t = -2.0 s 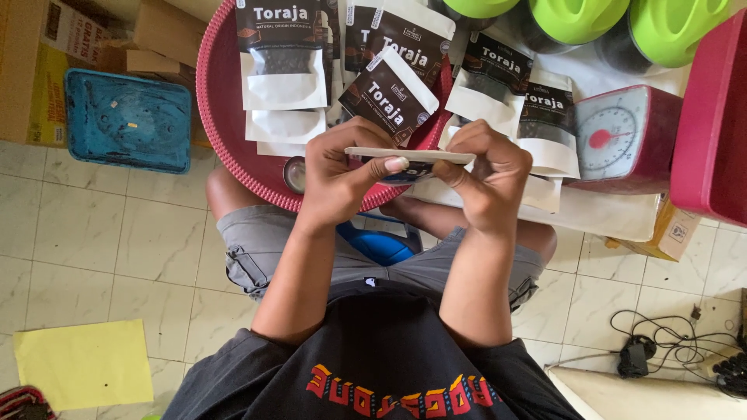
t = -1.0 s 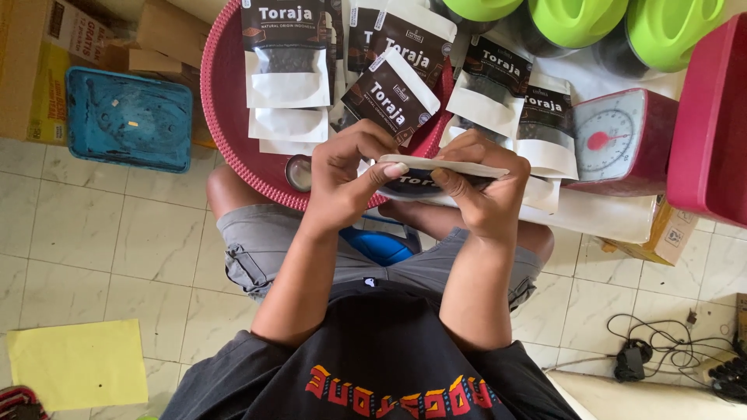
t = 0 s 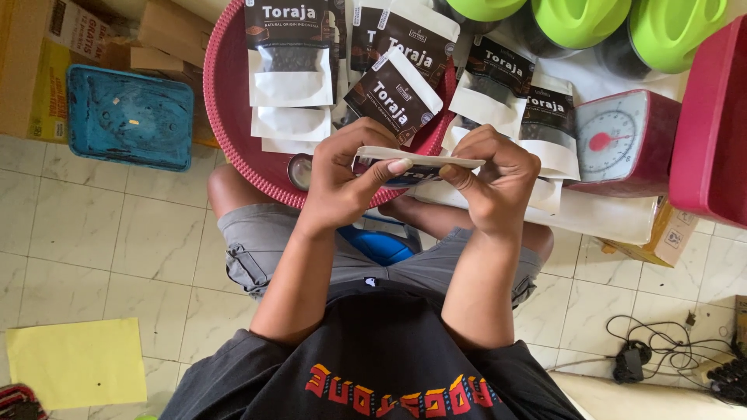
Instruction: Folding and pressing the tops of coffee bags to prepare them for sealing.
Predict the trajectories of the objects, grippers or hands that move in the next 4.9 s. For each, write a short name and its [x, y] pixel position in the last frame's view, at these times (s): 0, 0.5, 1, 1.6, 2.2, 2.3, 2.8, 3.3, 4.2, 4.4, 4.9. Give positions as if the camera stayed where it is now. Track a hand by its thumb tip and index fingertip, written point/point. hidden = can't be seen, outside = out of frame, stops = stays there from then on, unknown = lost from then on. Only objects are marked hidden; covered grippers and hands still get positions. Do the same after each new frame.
black and white Toraja coffee pouch: [418, 168] [424, 169] [432, 172] [430, 173] [433, 164] [432, 164] [437, 170] [437, 181] [430, 170] [427, 161] [512, 124]
left hand: [405, 159]/[400, 160] [400, 161]/[402, 163] [404, 160]/[413, 157] [421, 167]/[414, 165] [405, 152]/[394, 154] [404, 149]/[394, 154] [402, 155]/[393, 160] [432, 184]/[418, 174] [422, 161]/[408, 164] [409, 141]/[400, 148] [410, 104]/[392, 79]
right hand: [439, 164]/[454, 166] [457, 159]/[464, 165] [438, 171]/[451, 160] [419, 168]/[430, 169] [465, 162]/[471, 162] [470, 157]/[472, 162] [471, 164]/[465, 166] [419, 174]/[431, 179] [458, 172]/[467, 173] [442, 178]/[453, 157] [546, 146]/[548, 152]

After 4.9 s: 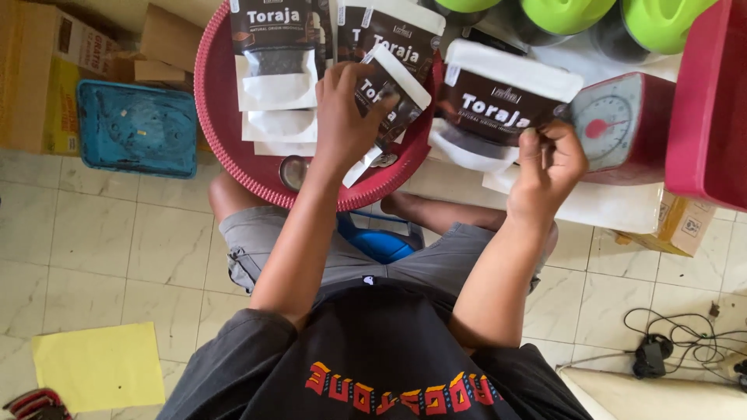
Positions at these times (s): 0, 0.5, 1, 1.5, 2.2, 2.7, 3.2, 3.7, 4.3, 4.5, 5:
black and white Toraja coffee pouch: [496, 112] [501, 112] [500, 113] [501, 112] [431, 83] [392, 67] [386, 61] [385, 71] [375, 98] [369, 103] [366, 104]
black and white Toraja coffee pouch: [376, 105] [377, 107] [378, 110] [389, 101] [362, 61] hidden hidden hidden hidden hidden hidden
black and white Toraja coffee pouch: [485, 63] [485, 63] [485, 63] [485, 63] [485, 63] [485, 63] [485, 63] [485, 63] [490, 70] [487, 72] [489, 88]
left hand: [393, 98]/[374, 74] [395, 117]/[370, 95] [389, 109]/[368, 91] [389, 78]/[380, 75] [342, 38]/[341, 30] [373, 53]/[340, 26] [394, 127]/[384, 77] [405, 133]/[389, 88] [414, 131]/[399, 97] [411, 132]/[394, 98] [410, 123]/[401, 97]
right hand: [531, 132]/[535, 138] [537, 134]/[539, 133] [534, 136]/[536, 135] [534, 135]/[540, 135] [467, 92]/[465, 98] [421, 80]/[407, 59] [397, 83]/[402, 60] [503, 118]/[511, 100] [465, 88]/[505, 62] [458, 95]/[498, 65] [509, 100]/[537, 68]

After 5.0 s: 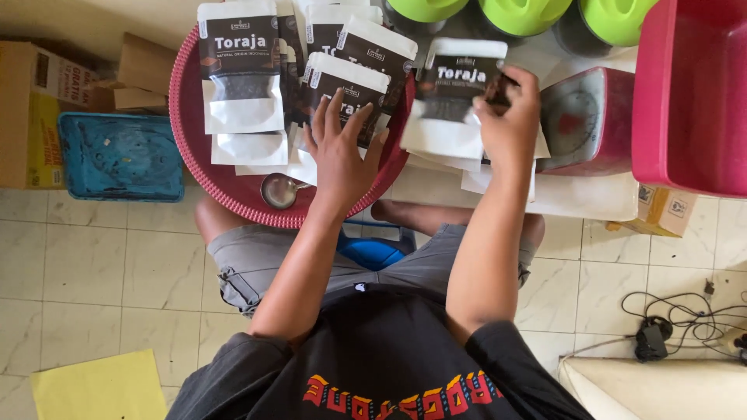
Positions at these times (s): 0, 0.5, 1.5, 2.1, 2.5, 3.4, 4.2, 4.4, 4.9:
black and white Toraja coffee pouch: [458, 93] [451, 86] [406, 151] [412, 153] [409, 150] [395, 163] [396, 167] [392, 164] [391, 158]
left hand: [384, 132]/[373, 108] [389, 125]/[356, 68] [387, 156]/[382, 151] [392, 153]/[386, 154] [382, 147]/[380, 143] [377, 160]/[365, 158] [385, 179]/[364, 155] [381, 172]/[369, 155] [385, 164]/[363, 117]
right hand: [479, 103]/[502, 71] [469, 130]/[520, 96] [405, 165]/[419, 152] [400, 149]/[406, 151] [405, 137]/[411, 141] [406, 150]/[419, 152] [408, 157]/[420, 159] [405, 153]/[418, 157] [406, 147]/[418, 152]

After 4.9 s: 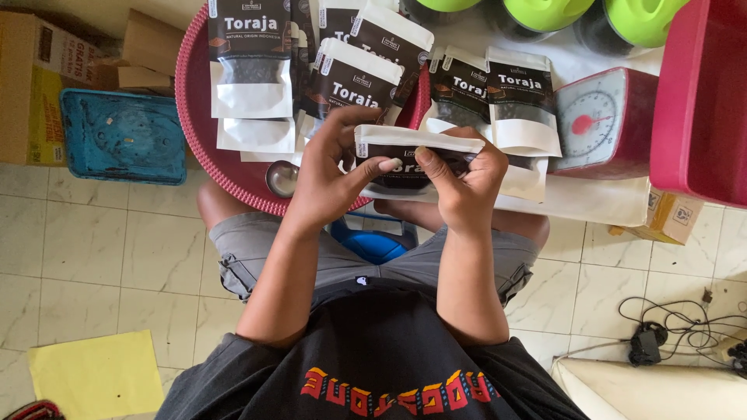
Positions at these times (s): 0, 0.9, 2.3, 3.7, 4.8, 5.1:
black and white Toraja coffee pouch: [414, 159] [418, 161] [389, 172] [382, 162] [384, 164] [383, 169]
left hand: [398, 161]/[378, 110] [401, 172]/[381, 158] [390, 164]/[381, 165] [364, 157]/[359, 152] [342, 142]/[332, 144] [346, 139]/[336, 139]
right hand: [420, 143]/[432, 149] [427, 139]/[438, 147] [396, 161]/[400, 163] [416, 152]/[421, 157] [426, 139]/[430, 149] [432, 143]/[445, 159]

